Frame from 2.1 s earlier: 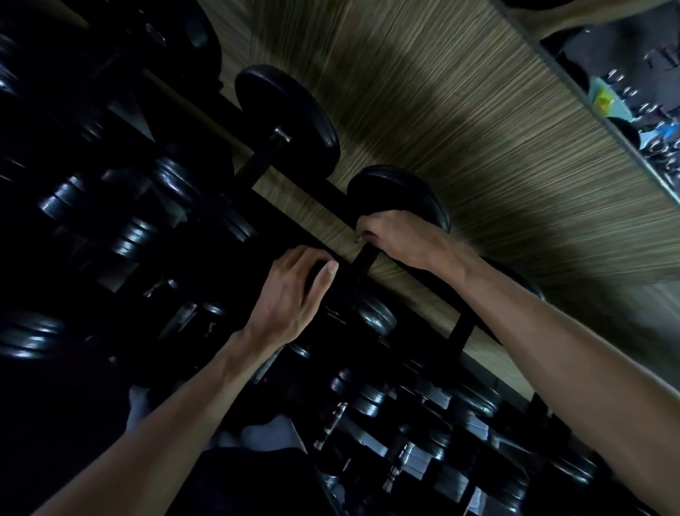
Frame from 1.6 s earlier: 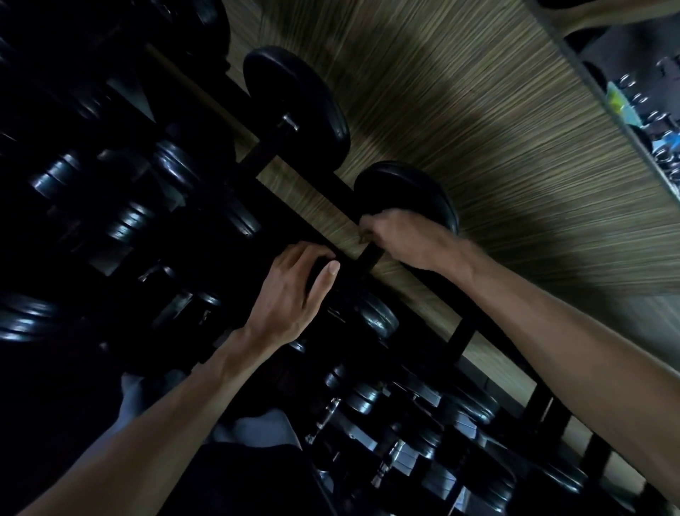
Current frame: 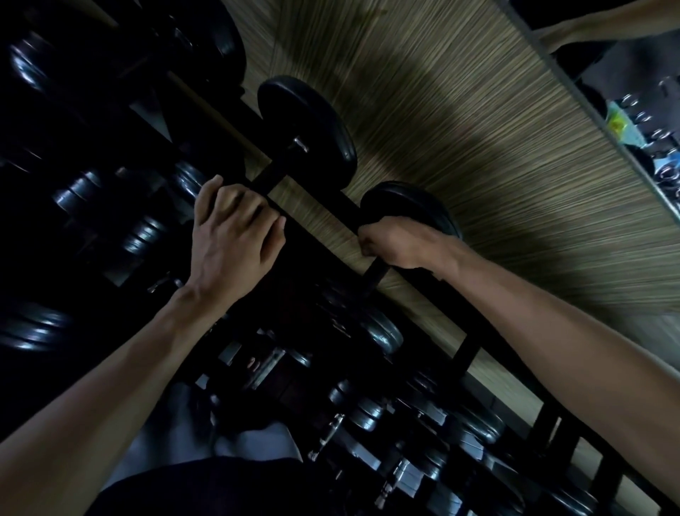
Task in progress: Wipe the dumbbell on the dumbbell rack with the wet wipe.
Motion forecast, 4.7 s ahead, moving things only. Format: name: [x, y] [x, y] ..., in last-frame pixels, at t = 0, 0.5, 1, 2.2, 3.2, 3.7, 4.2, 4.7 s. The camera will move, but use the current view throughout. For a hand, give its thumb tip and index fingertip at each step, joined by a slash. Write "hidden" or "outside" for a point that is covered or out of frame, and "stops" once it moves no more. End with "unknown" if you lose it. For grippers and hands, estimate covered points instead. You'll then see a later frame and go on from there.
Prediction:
small white wet wipe: hidden hidden hidden [298, 192] [265, 205] [270, 198] [271, 194] [271, 177]
left hand: [274, 211]/[264, 218] [274, 210]/[264, 216] [274, 211]/[264, 217] [239, 158]/[247, 160] [224, 147]/[244, 164] stops
right hand: [367, 251]/[367, 254] [368, 253]/[368, 258] [368, 262]/[363, 266] [314, 185]/[300, 186] [270, 201]/[258, 204] [275, 195]/[263, 196] [282, 187]/[266, 195] [279, 164]/[271, 174]

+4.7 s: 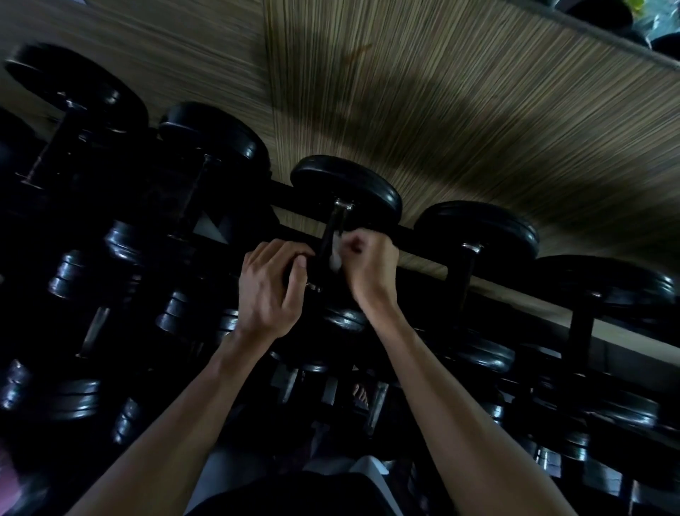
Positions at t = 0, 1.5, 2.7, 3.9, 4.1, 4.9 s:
small white wet wipe: [336, 251] [308, 255] [312, 239] [308, 223] [303, 257] [315, 242]
left hand: [296, 252]/[308, 254] [211, 240]/[207, 232] [215, 237]/[210, 237] stops
right hand: [338, 237]/[335, 249] [310, 264]/[310, 259] [324, 244]/[306, 235] [301, 227]/[307, 229] [302, 258]/[298, 263] [312, 243]/[316, 243]

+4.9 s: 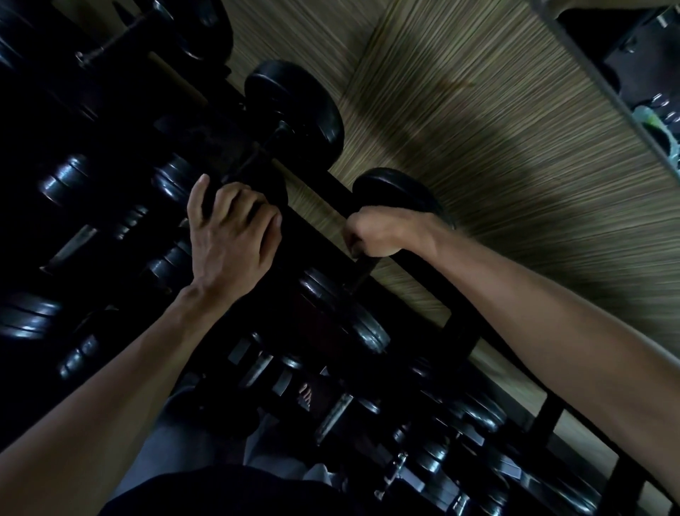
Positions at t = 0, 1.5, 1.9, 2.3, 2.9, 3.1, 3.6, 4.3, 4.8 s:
small white wet wipe: [356, 249] [404, 238] [364, 297] [356, 260] [281, 179] [286, 150] [286, 155] [269, 184] [259, 178]
left hand: [270, 211]/[263, 210] [273, 216]/[264, 218] [271, 224]/[262, 225] [253, 221]/[256, 213] [218, 162]/[230, 164] [212, 155]/[230, 163] [204, 151]/[226, 155] [205, 151]/[224, 162] [205, 151]/[226, 167]
right hand: [354, 250]/[355, 251] [416, 229]/[412, 221] [360, 285]/[359, 288] [372, 245]/[365, 241] [294, 171]/[284, 181] [292, 141]/[289, 151] [293, 140]/[290, 150] [260, 181]/[252, 183] [261, 166]/[258, 176]

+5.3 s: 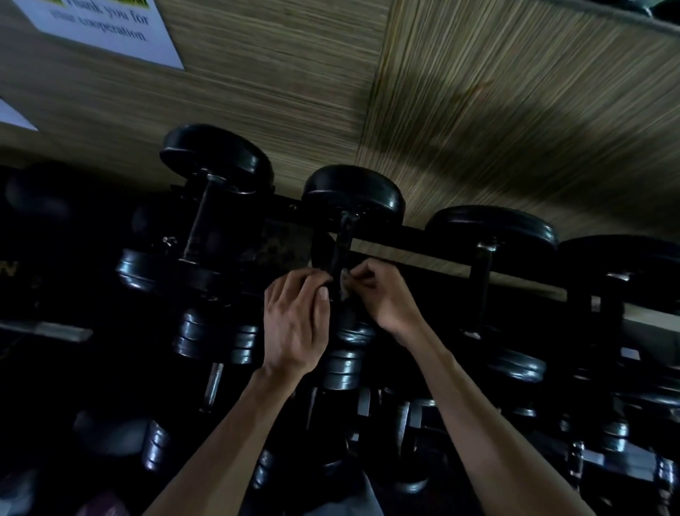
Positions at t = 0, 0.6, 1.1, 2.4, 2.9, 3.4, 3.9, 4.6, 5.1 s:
small white wet wipe: [345, 283] [342, 267] [339, 279] [337, 240] [329, 254] [322, 268] [315, 280] [313, 241] [321, 250]
left hand: [317, 284]/[326, 279] [317, 286]/[324, 282] [318, 285]/[323, 285] [270, 277]/[267, 266] [210, 254]/[210, 248] [209, 254]/[212, 252] stops
right hand: [341, 274]/[347, 283] [343, 259]/[343, 265] [338, 274]/[337, 275] [337, 236]/[332, 230] [325, 284]/[315, 280] [319, 289]/[313, 286] [315, 280]/[309, 285] [315, 245]/[314, 242] [329, 246]/[319, 246]

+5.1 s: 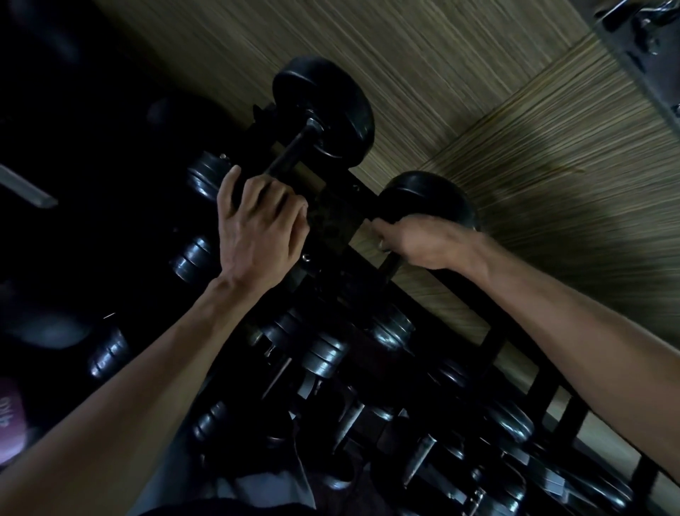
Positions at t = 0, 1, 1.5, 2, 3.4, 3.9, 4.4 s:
small white wet wipe: [382, 244] [407, 231] [410, 258] [398, 278] [282, 184] stops
left hand: [295, 201]/[290, 203] [297, 201]/[292, 203] [382, 275]/[385, 269] [382, 274]/[380, 272] [255, 135]/[268, 138] [253, 136]/[266, 143] [249, 134]/[264, 143]
right hand: [392, 243]/[382, 239] [415, 224]/[413, 222] [419, 248]/[421, 252] [397, 268]/[396, 272] [288, 169]/[276, 197] [288, 179]/[278, 193] [291, 171]/[278, 194]

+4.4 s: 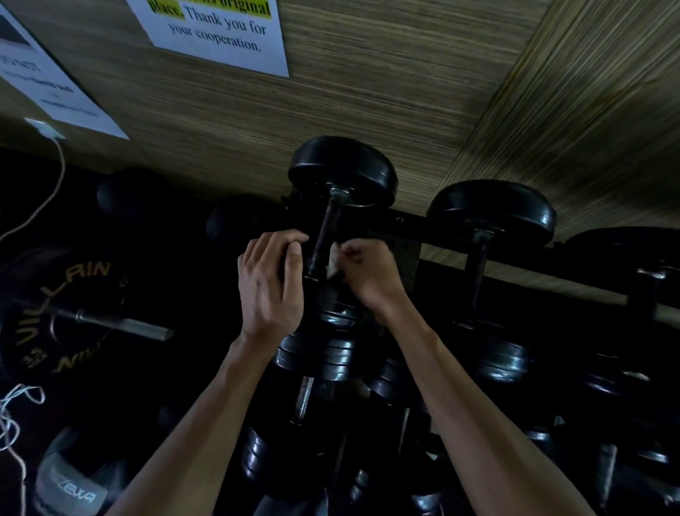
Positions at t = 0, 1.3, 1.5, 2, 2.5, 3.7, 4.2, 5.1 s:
small white wet wipe: [334, 261] [327, 222] [313, 256] [311, 225] [315, 224] hidden [298, 252] [298, 250]
left hand: [289, 243]/[304, 239] [266, 258]/[290, 251] [265, 261]/[291, 258] [264, 265]/[290, 265] [264, 265]/[292, 265] [264, 265]/[293, 266] [259, 270]/[270, 258] [257, 273]/[269, 259]
right hand: [336, 245]/[333, 273] [327, 213]/[331, 222] [313, 257]/[317, 258] [323, 228]/[315, 228] [323, 225]/[322, 219] [288, 251]/[297, 260] [287, 248]/[301, 257] [284, 240]/[298, 253]

